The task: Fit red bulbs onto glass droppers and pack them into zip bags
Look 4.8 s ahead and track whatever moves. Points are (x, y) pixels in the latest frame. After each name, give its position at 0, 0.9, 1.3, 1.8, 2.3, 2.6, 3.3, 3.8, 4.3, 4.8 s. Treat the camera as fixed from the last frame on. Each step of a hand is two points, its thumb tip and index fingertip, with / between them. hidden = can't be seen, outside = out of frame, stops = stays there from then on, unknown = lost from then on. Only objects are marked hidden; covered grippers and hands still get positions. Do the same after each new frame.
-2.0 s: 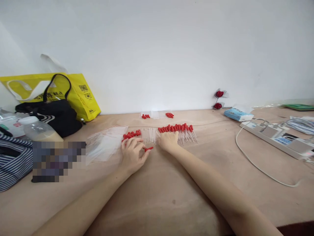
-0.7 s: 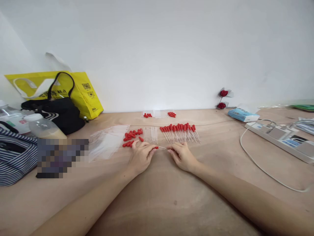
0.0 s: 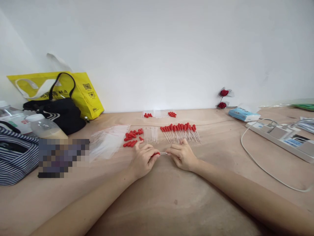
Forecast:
red rubber bulb: (156, 154) (155, 152) (167, 127) hidden hidden hidden hidden hidden hidden hidden
glass dropper tube: (165, 153) (164, 153) (171, 134) hidden hidden hidden hidden hidden hidden hidden
red rubber bulb: hidden (140, 140) (140, 140) (140, 140) (139, 139) (148, 144) (154, 152) (155, 150) stops
left hand: (159, 154)/(159, 156) (156, 153)/(157, 149) (143, 144)/(138, 140) (143, 141)/(140, 139) (140, 140)/(137, 142) (146, 146)/(146, 146) (156, 152)/(157, 152) (155, 151)/(158, 150) stops
right hand: (170, 154)/(166, 155) (169, 155)/(166, 155) (173, 135)/(172, 132) (168, 133)/(168, 133) (158, 134)/(160, 137) (160, 133)/(161, 135) (174, 153)/(174, 151) (172, 151)/(174, 152) (170, 151)/(167, 151) (170, 153)/(167, 153)

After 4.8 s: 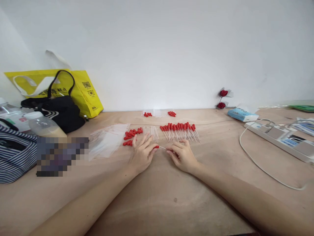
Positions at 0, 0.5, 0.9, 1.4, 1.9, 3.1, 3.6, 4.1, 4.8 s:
red rubber bulb: (156, 147) (156, 149) (158, 155) (155, 153) (166, 133) hidden hidden hidden hidden
glass dropper tube: (164, 149) (164, 151) (165, 154) (164, 153) (169, 137) hidden hidden hidden hidden
red rubber bulb: hidden hidden hidden (131, 143) hidden (133, 140) (155, 152) (156, 151) (156, 149)
glass dropper tube: hidden hidden hidden hidden hidden hidden (170, 149) (169, 150) (164, 150)
left hand: (156, 148)/(158, 148) (158, 149)/(160, 150) (160, 154)/(162, 157) (159, 153)/(158, 155) (142, 142)/(140, 133) (136, 139)/(136, 141) (155, 152)/(155, 152) (157, 151)/(158, 151) (157, 149)/(159, 150)
right hand: (170, 152)/(166, 152) (169, 154)/(166, 155) (170, 154)/(166, 155) (168, 154)/(166, 154) (168, 136)/(168, 138) (159, 133)/(160, 135) (178, 150)/(181, 150) (172, 150)/(175, 150) (168, 153)/(166, 154)

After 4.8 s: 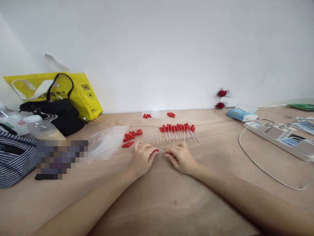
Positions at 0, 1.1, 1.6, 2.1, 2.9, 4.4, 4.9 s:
red rubber bulb: (156, 151) (155, 156) (153, 157) (162, 123) (162, 130) hidden hidden
glass dropper tube: (163, 151) (163, 155) (164, 156) (168, 129) hidden hidden hidden
red rubber bulb: hidden hidden hidden hidden (132, 143) (157, 151) (156, 153)
left hand: (156, 151)/(159, 152) (159, 156)/(159, 158) (159, 157)/(158, 160) (139, 143)/(138, 137) (132, 144)/(129, 143) (157, 151)/(159, 152) (158, 153)/(158, 155)
right hand: (167, 154)/(165, 156) (167, 155)/(163, 155) (170, 157)/(168, 158) (171, 133)/(169, 137) (165, 133)/(166, 137) (174, 155)/(169, 155) (171, 156)/(167, 157)

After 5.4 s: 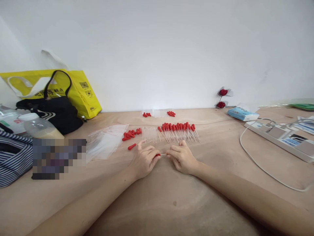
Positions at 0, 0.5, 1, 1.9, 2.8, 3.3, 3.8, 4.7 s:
red rubber bulb: (157, 155) (156, 155) (158, 156) (161, 128) hidden hidden hidden hidden
red rubber bulb: (132, 147) (132, 147) (132, 147) (133, 144) (146, 149) (154, 150) (153, 149) (156, 158)
glass dropper tube: hidden hidden hidden hidden (164, 134) (165, 149) (161, 150) (163, 157)
left hand: (159, 155)/(160, 157) (160, 156)/(159, 156) (160, 156)/(161, 157) (134, 143)/(132, 146) (148, 149)/(148, 149) (154, 150)/(156, 150) (155, 149)/(156, 150) (159, 158)/(160, 159)
right hand: (170, 155)/(166, 157) (168, 154)/(166, 156) (168, 158)/(166, 158) (163, 131)/(164, 132) (170, 139)/(170, 140) (174, 151)/(170, 152) (168, 156)/(164, 153) (169, 157)/(166, 159)

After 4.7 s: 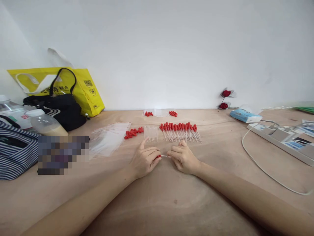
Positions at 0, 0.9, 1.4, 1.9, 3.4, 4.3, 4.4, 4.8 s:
red rubber bulb: (158, 157) (158, 156) (158, 131) hidden hidden hidden hidden hidden
glass dropper tube: (164, 156) (164, 155) (163, 137) hidden hidden hidden hidden hidden
red rubber bulb: hidden hidden hidden (129, 136) (141, 139) (153, 148) (156, 151) (157, 151)
glass dropper tube: hidden hidden hidden hidden (153, 137) (175, 145) (181, 143) (170, 152)
left hand: (160, 157)/(161, 158) (160, 155)/(160, 157) (141, 140)/(138, 134) (132, 135)/(131, 131) (142, 140)/(142, 139) (153, 149)/(154, 148) (157, 152)/(159, 149) (159, 151)/(160, 152)
right hand: (171, 156)/(167, 158) (168, 156)/(165, 157) (165, 139)/(162, 134) (160, 133)/(159, 133) (152, 135)/(154, 134) (176, 148)/(173, 148) (182, 145)/(178, 145) (177, 148)/(176, 148)

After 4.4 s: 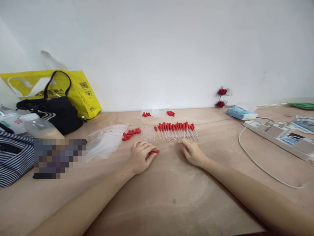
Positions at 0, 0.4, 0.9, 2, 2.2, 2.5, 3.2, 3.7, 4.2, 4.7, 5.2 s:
red rubber bulb: (154, 152) (156, 151) (155, 152) (157, 152) (159, 155) (159, 154) (156, 154) (156, 131) (156, 129) hidden hidden
glass dropper tube: (179, 143) (168, 152) (174, 158) (163, 152) (164, 155) (164, 154) (164, 153) (163, 138) hidden hidden hidden
red rubber bulb: hidden hidden hidden hidden hidden hidden hidden hidden (138, 130) (139, 131) (145, 137)
left hand: (155, 153)/(157, 150) (157, 151)/(158, 153) (157, 152)/(158, 153) (158, 151)/(160, 153) (161, 154)/(162, 156) (160, 154)/(161, 155) (158, 154)/(159, 155) (147, 141)/(147, 135) (132, 135)/(131, 133) (139, 131)/(140, 131) (146, 139)/(147, 136)
right hand: (180, 145)/(176, 145) (175, 148)/(174, 148) (173, 159)/(173, 155) (167, 154)/(166, 156) (166, 156)/(165, 157) (166, 155)/(165, 155) (170, 154)/(168, 154) (166, 141)/(167, 144) (159, 133)/(159, 132) (155, 134)/(157, 134) (154, 134)/(156, 136)

